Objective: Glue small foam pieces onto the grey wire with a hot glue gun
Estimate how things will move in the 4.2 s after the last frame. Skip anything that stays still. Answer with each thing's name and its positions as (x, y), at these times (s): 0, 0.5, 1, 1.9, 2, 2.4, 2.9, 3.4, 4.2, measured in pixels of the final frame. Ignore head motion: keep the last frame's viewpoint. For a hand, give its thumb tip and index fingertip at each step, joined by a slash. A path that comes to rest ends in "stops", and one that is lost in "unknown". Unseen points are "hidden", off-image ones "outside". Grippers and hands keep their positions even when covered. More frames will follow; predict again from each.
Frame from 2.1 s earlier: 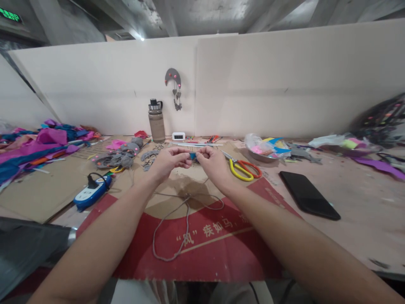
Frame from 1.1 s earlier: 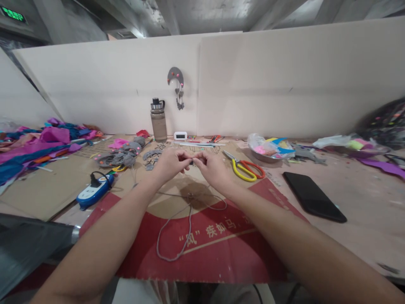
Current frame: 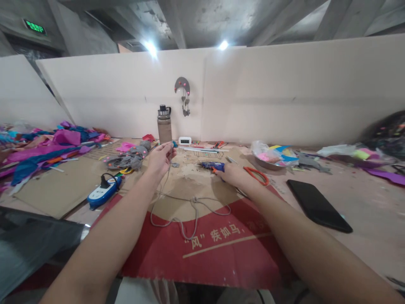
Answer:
blue hot glue gun: (214, 166) (215, 147) (207, 148) (204, 151) (204, 151) (204, 151) (205, 151) (211, 155) (203, 167)
grey wire: (192, 203) (193, 204) (194, 204) (194, 204) (194, 204) (194, 204) (194, 203) (193, 205) (199, 211)
small teal foam piece: (175, 144) (179, 149) (180, 150) (182, 151) (182, 151) (182, 151) (183, 151) (183, 150) (199, 158)
left hand: (172, 144)/(172, 143) (178, 147)/(177, 147) (178, 149)/(177, 149) (180, 149)/(179, 150) (181, 150)/(179, 150) (181, 149)/(178, 150) (182, 149)/(179, 151) (183, 149)/(181, 150) (198, 159)/(198, 158)
right hand: (216, 170)/(221, 171) (217, 160)/(216, 154) (207, 164)/(202, 153) (206, 164)/(202, 159) (206, 165)/(202, 159) (205, 165)/(202, 160) (206, 165)/(202, 159) (211, 167)/(212, 163) (203, 159)/(205, 160)

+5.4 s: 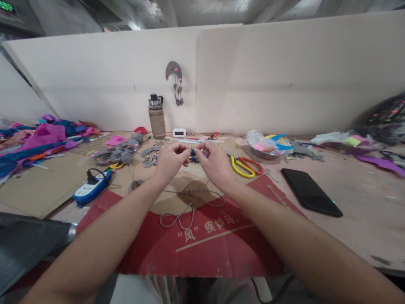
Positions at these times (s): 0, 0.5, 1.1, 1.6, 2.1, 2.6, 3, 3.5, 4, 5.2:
blue hot glue gun: (195, 158) (195, 158) (195, 158) (195, 158) (195, 158) (204, 159) (204, 139) (201, 138) (199, 140) (204, 139)
grey wire: (191, 204) (191, 205) (192, 205) (191, 204) (175, 211) (186, 197) stops
small teal foam piece: (192, 152) (195, 155) (191, 154) (192, 154) (171, 139) (170, 137) (172, 140) stops
left hand: (192, 150)/(192, 152) (195, 153)/(197, 153) (191, 151)/(192, 153) (192, 150)/(191, 153) (169, 138)/(168, 139) (168, 136)/(168, 139) (170, 139)/(169, 142) (171, 141)/(170, 144) (175, 141)/(173, 144) (172, 139)/(171, 143)
right hand: (196, 149)/(196, 152) (199, 152)/(198, 154) (195, 154)/(196, 157) (197, 152)/(198, 156) (168, 196)/(173, 193) (210, 167)/(212, 166) (208, 153)/(207, 145) (201, 155)/(196, 142) (201, 155)/(195, 148) (203, 153)/(204, 145)

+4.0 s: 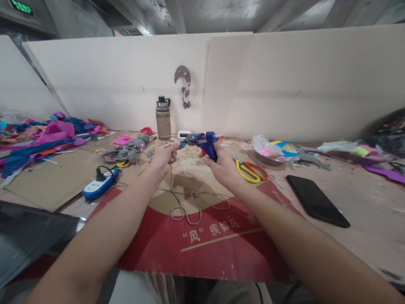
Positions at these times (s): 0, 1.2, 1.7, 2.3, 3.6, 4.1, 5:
blue hot glue gun: (206, 143) (211, 142) (202, 160) (202, 160) (202, 160) (206, 161) (211, 162)
small teal foam piece: (182, 144) (180, 142) (192, 145) (197, 149) (202, 155) (199, 152) (172, 137)
left hand: (182, 143)/(180, 146) (180, 141)/(178, 144) (188, 146)/(189, 146) (195, 147)/(195, 149) (204, 153)/(203, 153) (200, 149)/(199, 152) (171, 135)/(169, 137)
right hand: (207, 157)/(202, 150) (209, 156)/(210, 148) (201, 154)/(207, 153) (200, 149)/(203, 153) (205, 152)/(205, 155) (202, 152)/(201, 153) (215, 157)/(216, 156)

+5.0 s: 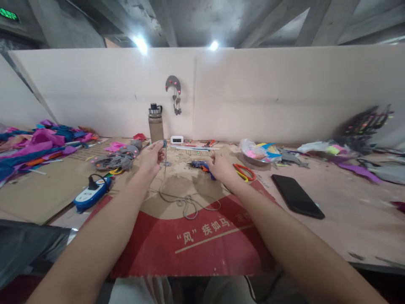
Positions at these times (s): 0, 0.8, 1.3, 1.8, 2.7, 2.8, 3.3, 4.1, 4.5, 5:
blue hot glue gun: (202, 166) (205, 144) (196, 151) (196, 153) (195, 154) (196, 154) (196, 154) (206, 151) (202, 167) (194, 167)
small teal foam piece: (165, 144) (172, 148) (173, 149) (175, 148) (175, 148) (176, 149) (175, 147) (170, 146) (178, 146) (187, 153)
left hand: (164, 142)/(162, 144) (172, 146)/(170, 147) (174, 147)/(171, 149) (175, 147)/(173, 148) (175, 147)/(173, 149) (175, 147)/(174, 148) (175, 147)/(173, 148) (170, 145)/(169, 146) (177, 146)/(176, 146) (187, 152)/(186, 152)
right hand: (206, 161)/(208, 160) (203, 155)/(204, 152) (196, 164)/(194, 158) (196, 165)/(194, 159) (195, 165)/(193, 158) (195, 165)/(194, 158) (195, 165)/(194, 159) (204, 160)/(204, 159) (206, 163)/(209, 162) (190, 157)/(195, 155)

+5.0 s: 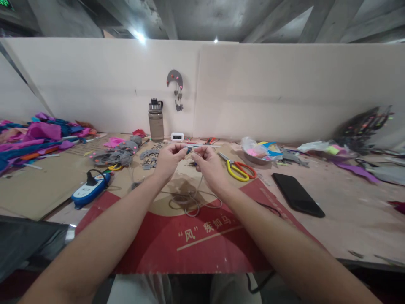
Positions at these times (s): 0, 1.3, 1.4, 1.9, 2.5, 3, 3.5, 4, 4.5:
blue hot glue gun: (195, 164) (195, 164) (195, 164) (195, 164) (195, 164) (195, 164) (207, 165) (210, 143) (201, 146)
small teal foam piece: (189, 149) (195, 156) (196, 158) (192, 158) (190, 155) (174, 142) (164, 136) (172, 141) (173, 143)
left hand: (188, 148)/(187, 149) (194, 155)/(197, 152) (195, 159)/(198, 154) (188, 160)/(193, 157) (190, 152)/(189, 153) (173, 141)/(172, 140) (162, 135)/(160, 136) (170, 140)/(169, 140) (172, 142)/(171, 143)
right hand: (192, 154)/(197, 152) (201, 155)/(199, 157) (200, 156)/(199, 158) (197, 159)/(197, 154) (194, 160)/(193, 164) (184, 175)/(182, 179) (210, 169)/(215, 170) (209, 156)/(211, 147) (202, 159)/(201, 146)

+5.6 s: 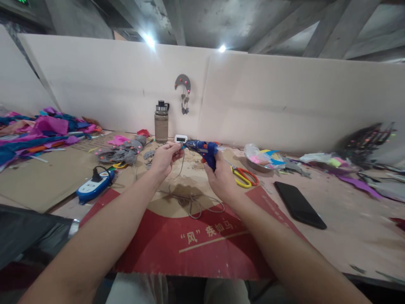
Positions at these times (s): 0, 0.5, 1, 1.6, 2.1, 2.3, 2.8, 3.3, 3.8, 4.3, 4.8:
blue hot glue gun: (206, 150) (206, 151) (206, 151) (211, 170) (224, 176) (224, 176) (224, 176) (224, 176) hidden hidden hidden
small teal foam piece: (184, 145) (181, 145) (183, 145) (183, 146) (188, 149) (190, 151) (192, 152) (193, 153) (197, 154) (196, 157) (192, 156)
left hand: (182, 144)/(180, 146) (181, 142)/(179, 144) (182, 144)/(180, 146) (183, 145)/(182, 146) (186, 149)/(186, 150) (190, 150)/(188, 151) (192, 151)/(189, 151) (193, 153)/(190, 151) (197, 154)/(197, 152) (195, 157)/(196, 158) (194, 155)/(191, 157)
right hand: (207, 163)/(206, 154) (207, 163)/(206, 154) (206, 163)/(207, 152) (215, 163)/(219, 163) (191, 154)/(194, 152) (194, 153)/(195, 154) (195, 153)/(196, 157) (196, 153)/(197, 152) (201, 153)/(202, 155) (200, 155)/(200, 159) (194, 158)/(196, 154)

